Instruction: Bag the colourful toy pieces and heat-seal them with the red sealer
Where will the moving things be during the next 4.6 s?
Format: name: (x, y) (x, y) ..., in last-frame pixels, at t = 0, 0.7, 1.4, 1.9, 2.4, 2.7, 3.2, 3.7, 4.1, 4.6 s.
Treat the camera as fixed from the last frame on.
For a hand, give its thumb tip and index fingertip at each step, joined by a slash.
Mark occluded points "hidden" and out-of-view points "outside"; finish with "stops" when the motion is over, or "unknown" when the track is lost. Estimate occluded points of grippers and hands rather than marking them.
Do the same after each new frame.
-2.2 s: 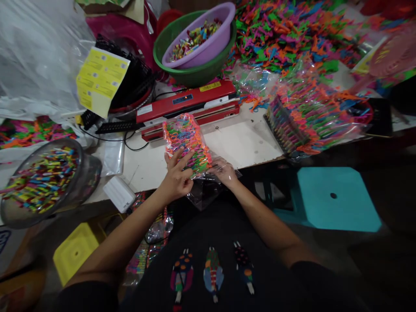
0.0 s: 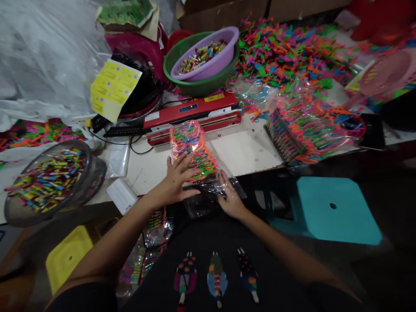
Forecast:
clear bag of colourful toy pieces: (194, 154) (201, 155) (214, 150) (205, 172) (210, 162) (211, 163) (209, 158) stops
left hand: (196, 187)/(199, 172) (237, 167)/(240, 161) (156, 94)/(156, 101) (164, 132)/(165, 140) (170, 131)/(171, 134) (174, 131)/(176, 138) (168, 123)/(170, 123) (170, 126)/(174, 129) (169, 127)/(175, 128) (166, 122)/(165, 123)
right hand: (215, 193)/(214, 174) (266, 189)/(257, 180) (298, 127)/(296, 129) (221, 120)/(227, 123) (224, 118)/(226, 123) (218, 124)/(221, 130) (223, 110)/(230, 112) (219, 111)/(221, 114) (214, 106)/(217, 107) (217, 105)/(215, 109)

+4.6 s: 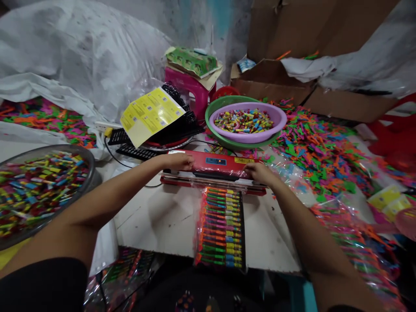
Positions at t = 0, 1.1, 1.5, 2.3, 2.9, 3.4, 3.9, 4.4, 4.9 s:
clear bag of colourful toy pieces: (220, 227) (219, 224) (219, 224) (219, 224) (219, 219) (218, 221) (276, 227) (295, 220) (295, 220)
red heat sealer: (214, 169) (215, 169) (214, 169) (213, 169) (213, 173) (215, 179) stops
left hand: (190, 170)/(189, 170) (194, 162)/(191, 152) (195, 163)/(190, 150) (193, 162)/(191, 149) (186, 168)/(181, 157) (201, 210)/(210, 216) (262, 244)/(258, 228) outside (48, 311)/(59, 305)
right hand: (246, 171)/(242, 173) (245, 171)/(245, 162) (243, 171)/(245, 160) (242, 170)/(244, 160) (264, 159)/(262, 160) (244, 214)/(243, 209) (323, 265)/(303, 253) unknown

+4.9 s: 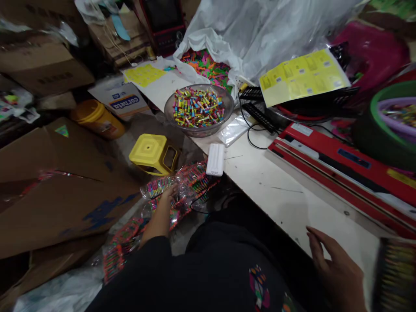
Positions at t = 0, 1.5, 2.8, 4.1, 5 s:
clear bag of colourful toy pieces: (168, 191) outside (361, 227) (289, 212) (309, 214)
left hand: (178, 176)/(180, 177) outside (353, 193)/(352, 196) (294, 156)/(287, 158) (312, 155)/(319, 151)

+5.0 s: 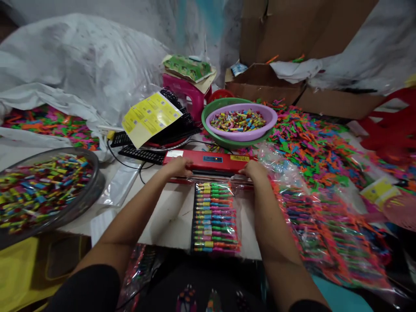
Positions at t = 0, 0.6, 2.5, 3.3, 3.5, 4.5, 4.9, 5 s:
right hand: (239, 172)/(244, 170) (238, 172)/(239, 173) (206, 167)/(211, 168) unknown

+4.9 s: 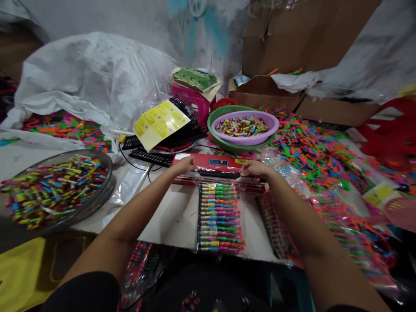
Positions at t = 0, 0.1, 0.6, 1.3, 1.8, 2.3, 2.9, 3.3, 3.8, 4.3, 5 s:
left hand: (198, 169)/(194, 165) (198, 169)/(193, 163) (200, 164)/(196, 166) (197, 166)/(197, 167) (202, 164)/(196, 152) (202, 164)/(196, 152) (202, 164)/(196, 152) (193, 165)/(187, 153) (213, 194)/(214, 189) (200, 209)/(195, 198) (202, 215)/(196, 209)
right hand: (239, 176)/(243, 174) (239, 176)/(243, 172) (235, 167)/(238, 170) (242, 170)/(241, 168) (241, 167)/(244, 158) (240, 167)/(244, 158) (238, 168)/(241, 161) (239, 164)/(241, 164) (241, 162)/(242, 164) (242, 168)/(245, 157) (243, 160)/(244, 161)

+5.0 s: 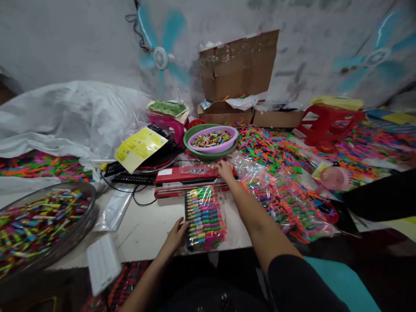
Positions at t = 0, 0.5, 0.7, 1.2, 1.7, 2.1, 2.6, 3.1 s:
clear bag of colourful toy pieces: (205, 218) (202, 219) (203, 226) (213, 239) (223, 237) (226, 241) (230, 244) (226, 254)
left hand: (189, 219)/(184, 217) (186, 222)/(185, 215) (183, 230)/(184, 221) (191, 245)/(191, 234) (205, 255)/(207, 244) (188, 225)/(187, 230) (207, 207)/(208, 205) (204, 231)/(208, 222)
right hand: (217, 165)/(218, 166) (218, 190)/(225, 201) (217, 207)/(222, 219) (220, 212)/(231, 227) (222, 211)/(228, 221) (246, 260)/(251, 249) (264, 255)/(273, 267) (221, 248)/(222, 224)

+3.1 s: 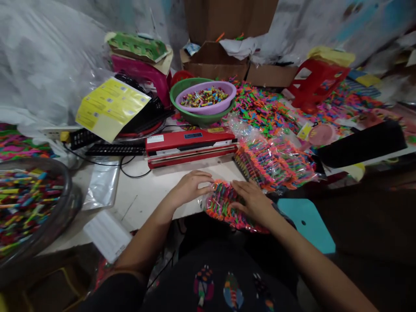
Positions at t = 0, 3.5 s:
clear bag of colourful toy pieces: (233, 206) outside
right hand: (229, 203)/(228, 183) outside

